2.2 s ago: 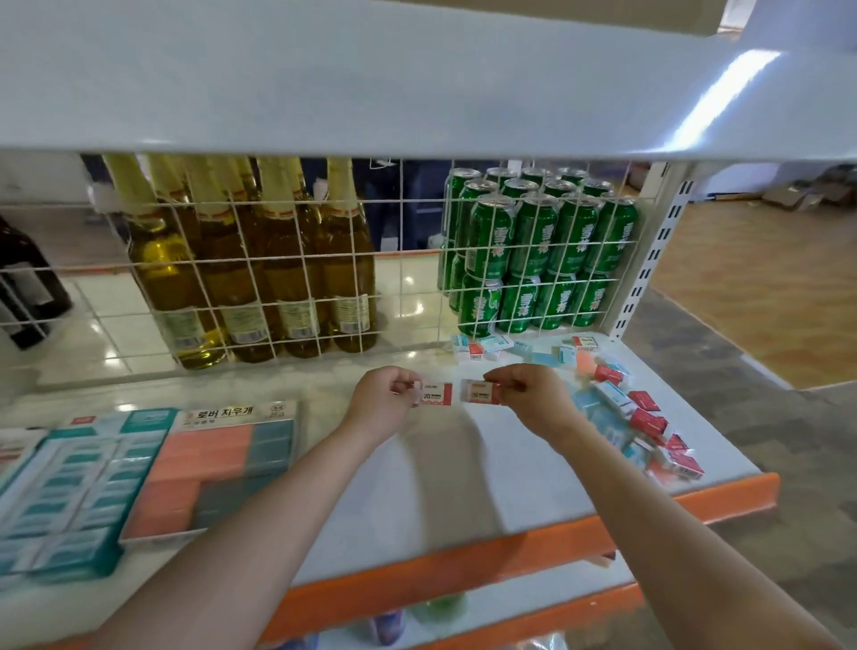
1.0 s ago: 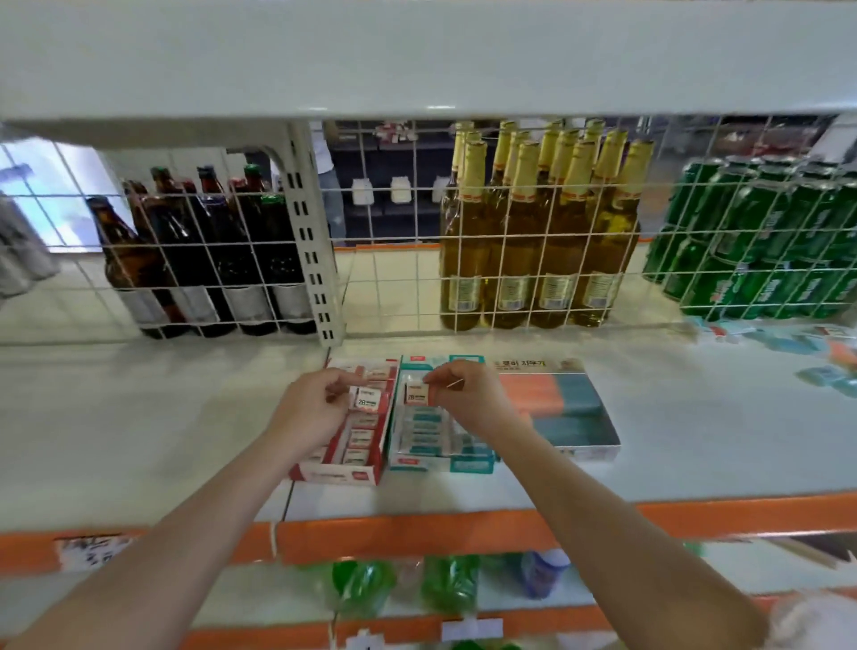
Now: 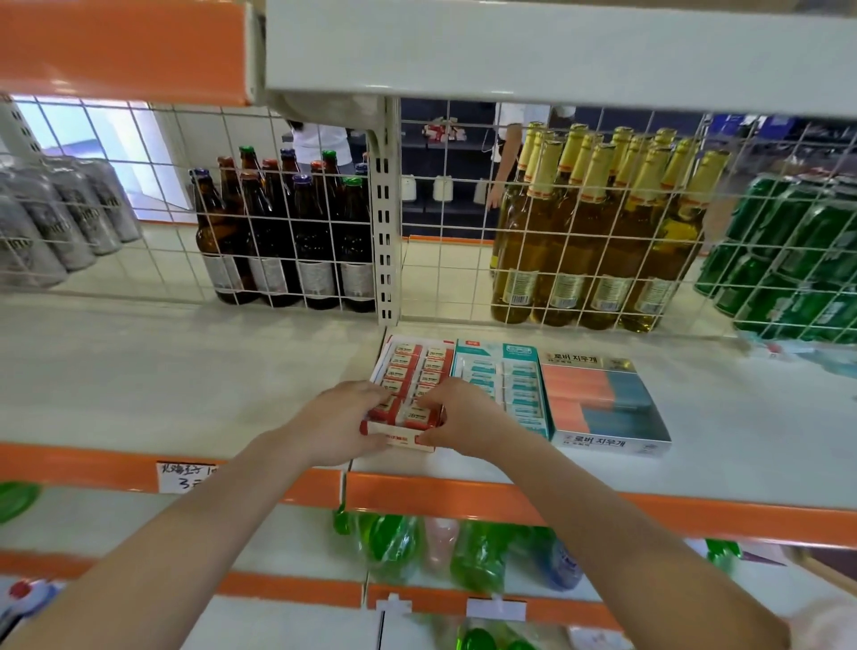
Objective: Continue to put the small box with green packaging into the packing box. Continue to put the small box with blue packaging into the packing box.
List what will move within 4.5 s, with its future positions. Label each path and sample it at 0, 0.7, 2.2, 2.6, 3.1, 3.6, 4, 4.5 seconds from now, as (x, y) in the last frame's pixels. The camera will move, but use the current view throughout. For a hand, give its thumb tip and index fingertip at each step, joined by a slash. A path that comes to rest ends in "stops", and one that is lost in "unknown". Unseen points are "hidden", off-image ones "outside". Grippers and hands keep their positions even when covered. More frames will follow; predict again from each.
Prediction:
small red and white box: (382, 411) (411, 417) hidden hidden hidden hidden hidden hidden
small red and white box: (416, 415) (452, 417) hidden hidden hidden hidden hidden hidden
left hand: (390, 432)/(396, 391) (427, 424)/(434, 404) (663, 405)/(656, 399) (795, 400)/(789, 385) (829, 407)/(811, 398) (843, 400)/(825, 391) outside outside/(835, 398)
right hand: (417, 432)/(416, 404) (456, 424)/(448, 401) (722, 403)/(708, 395) outside/(847, 398) outside outside outside outside

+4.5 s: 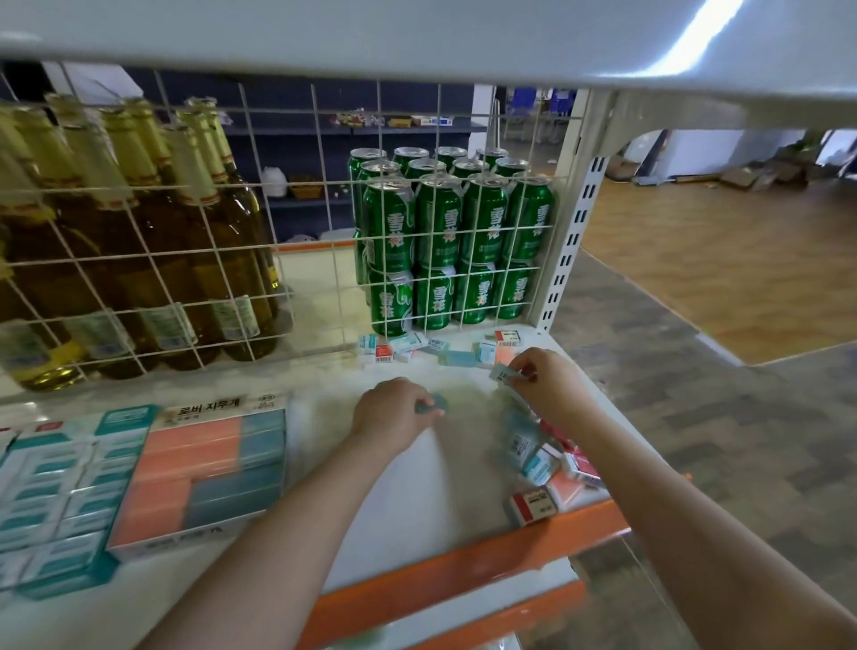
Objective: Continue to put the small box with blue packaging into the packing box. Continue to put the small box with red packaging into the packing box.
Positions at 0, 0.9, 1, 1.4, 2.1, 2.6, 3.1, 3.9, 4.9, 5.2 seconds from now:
small blue box: (430, 406) (390, 400) (388, 401) (386, 406) (362, 405) (258, 420) (200, 473) (210, 486) hidden hidden
small blue box: (506, 375) (465, 416) (465, 417) (448, 403) (414, 403) (313, 405) (272, 456) (262, 475) hidden hidden
left hand: (439, 405)/(428, 401) (391, 409)/(388, 402) (386, 410)/(385, 399) (369, 420)/(376, 396) (339, 413)/(349, 396) (231, 419)/(243, 400) (173, 460)/(186, 452) (200, 477)/(205, 478) (399, 443)/(407, 430) (452, 448)/(454, 436)
right hand: (514, 371)/(509, 364) (468, 421)/(461, 392) (466, 420)/(460, 399) (451, 405)/(447, 391) (444, 401)/(424, 390) (343, 397)/(325, 387) (289, 432)/(279, 434) (273, 467)/(279, 449) (511, 425)/(497, 415) (555, 416)/(562, 401)

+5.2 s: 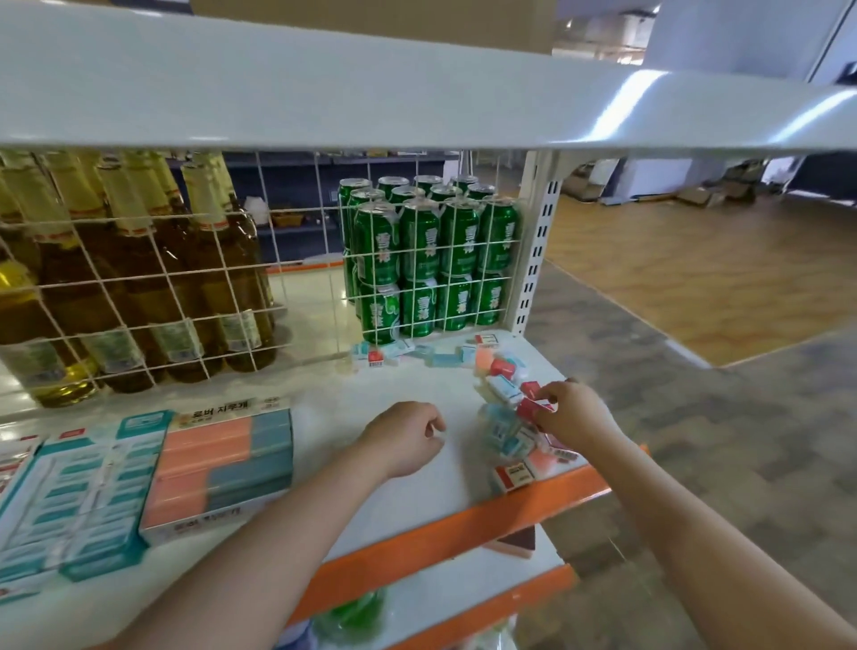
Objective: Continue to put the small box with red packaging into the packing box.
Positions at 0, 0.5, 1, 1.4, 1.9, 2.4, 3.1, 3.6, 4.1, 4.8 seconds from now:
small red and white box: (513, 474) (513, 474) (515, 470) (474, 435) (446, 423) (408, 431) (380, 447) (362, 423) (303, 430) (163, 448)
small red and white box: (533, 410) (541, 403) (551, 413) (530, 413) (504, 412) (465, 431) (424, 433) (418, 415) (354, 420) (254, 436)
left hand: (441, 432)/(442, 424) (504, 450)/(488, 452) (520, 485)/(508, 470) (473, 438)/(469, 431) (435, 426)/(441, 413) (394, 417)/(400, 405) (366, 456)/(382, 413) (342, 428)/(357, 413) (281, 427)/(300, 405) (147, 441)/(174, 414)
right hand: (528, 401)/(535, 389) (539, 404)/(547, 399) (563, 411)/(555, 396) (542, 414)/(535, 398) (516, 415)/(508, 393) (475, 420)/(460, 406) (432, 435)/(405, 403) (433, 411)/(421, 400) (370, 412)/(357, 404) (271, 428)/(258, 417)

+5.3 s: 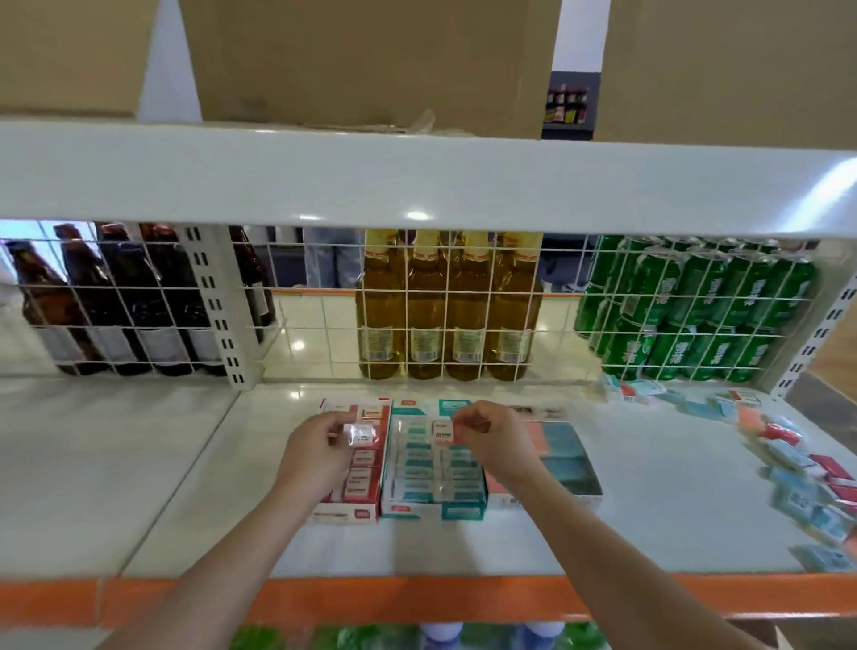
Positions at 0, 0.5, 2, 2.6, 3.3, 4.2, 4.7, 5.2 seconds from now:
small red and white box: (359, 434) (326, 462) hidden hidden hidden hidden hidden hidden
small red and white box: (445, 430) (364, 462) hidden hidden hidden hidden hidden hidden
small red and white box: outside outside outside outside outside outside outside (763, 470)
left hand: (346, 424)/(356, 408) (304, 443)/(321, 441) (606, 459)/(608, 449) (743, 483)/(736, 475) (817, 488)/(804, 477) outside outside/(855, 481) (766, 447)/(751, 455)
right hand: (452, 423)/(448, 418) (369, 450)/(360, 444) (700, 475)/(680, 463) outside outside outside outside outside

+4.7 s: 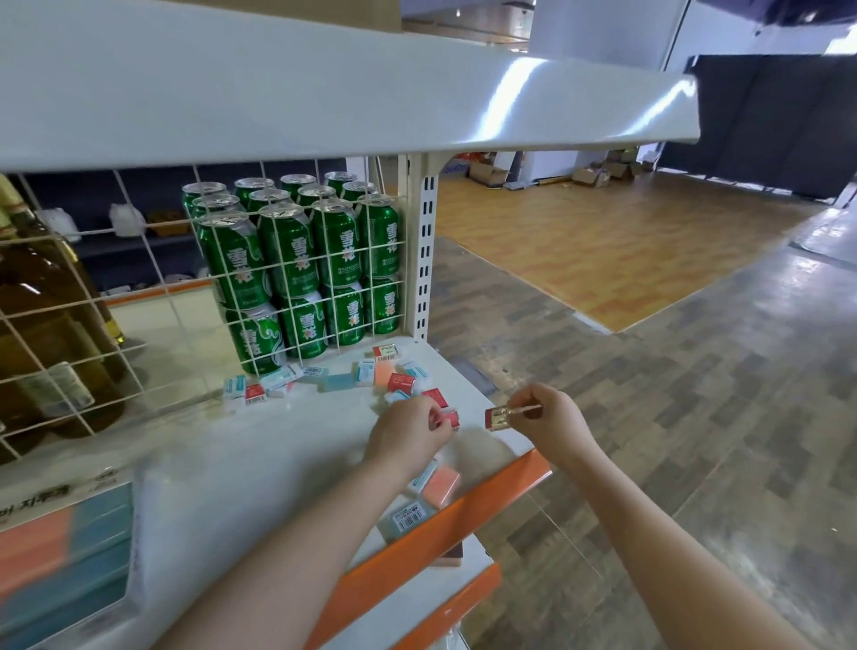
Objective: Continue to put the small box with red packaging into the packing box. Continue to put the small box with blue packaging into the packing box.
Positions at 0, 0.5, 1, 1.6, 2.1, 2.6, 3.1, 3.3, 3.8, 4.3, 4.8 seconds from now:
small red and white box: (446, 420) (360, 444) (299, 464) (281, 489) (217, 503) (30, 559) outside outside outside outside hidden
small red and white box: (499, 418) (429, 441) (407, 467) (369, 470) (249, 516) (82, 553) outside outside outside outside hidden
left hand: (447, 415)/(440, 417) (357, 419)/(349, 432) (286, 458)/(297, 444) (256, 479)/(270, 479) (184, 501)/(204, 487) outside/(26, 528) outside outside outside outside outside
right hand: (512, 416)/(510, 408) (448, 428)/(442, 419) (424, 457)/(405, 437) (398, 448)/(391, 432) (318, 501)/(297, 484) (192, 516)/(173, 497) outside outside outside outside outside

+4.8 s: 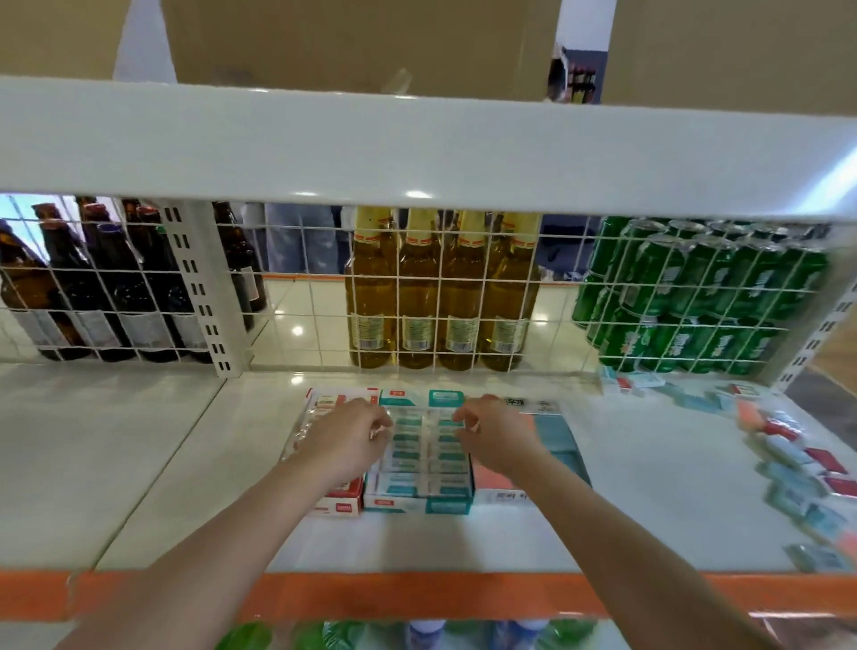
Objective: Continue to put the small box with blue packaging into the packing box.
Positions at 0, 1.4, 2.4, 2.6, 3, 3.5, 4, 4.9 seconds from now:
small blue box: (818, 558) hidden (701, 479) (666, 458) (640, 451) (634, 468) (638, 464) (645, 471)
small blue box: (787, 500) (787, 500) (780, 496) (762, 485) (719, 483) (734, 481) (736, 480) (716, 477)
left hand: (393, 423)/(397, 411) (829, 552)/(796, 552) (694, 475)/(690, 468) (652, 454)/(657, 447) (630, 442)/(646, 443) (634, 473)/(641, 464) (630, 474)/(638, 451) (640, 471)/(653, 448)
right hand: (455, 425)/(450, 415) outside (790, 490)/(783, 486) (764, 484)/(766, 494) (722, 484)/(717, 476) (773, 495)/(739, 468) (771, 494)/(744, 473) (743, 483)/(727, 466)

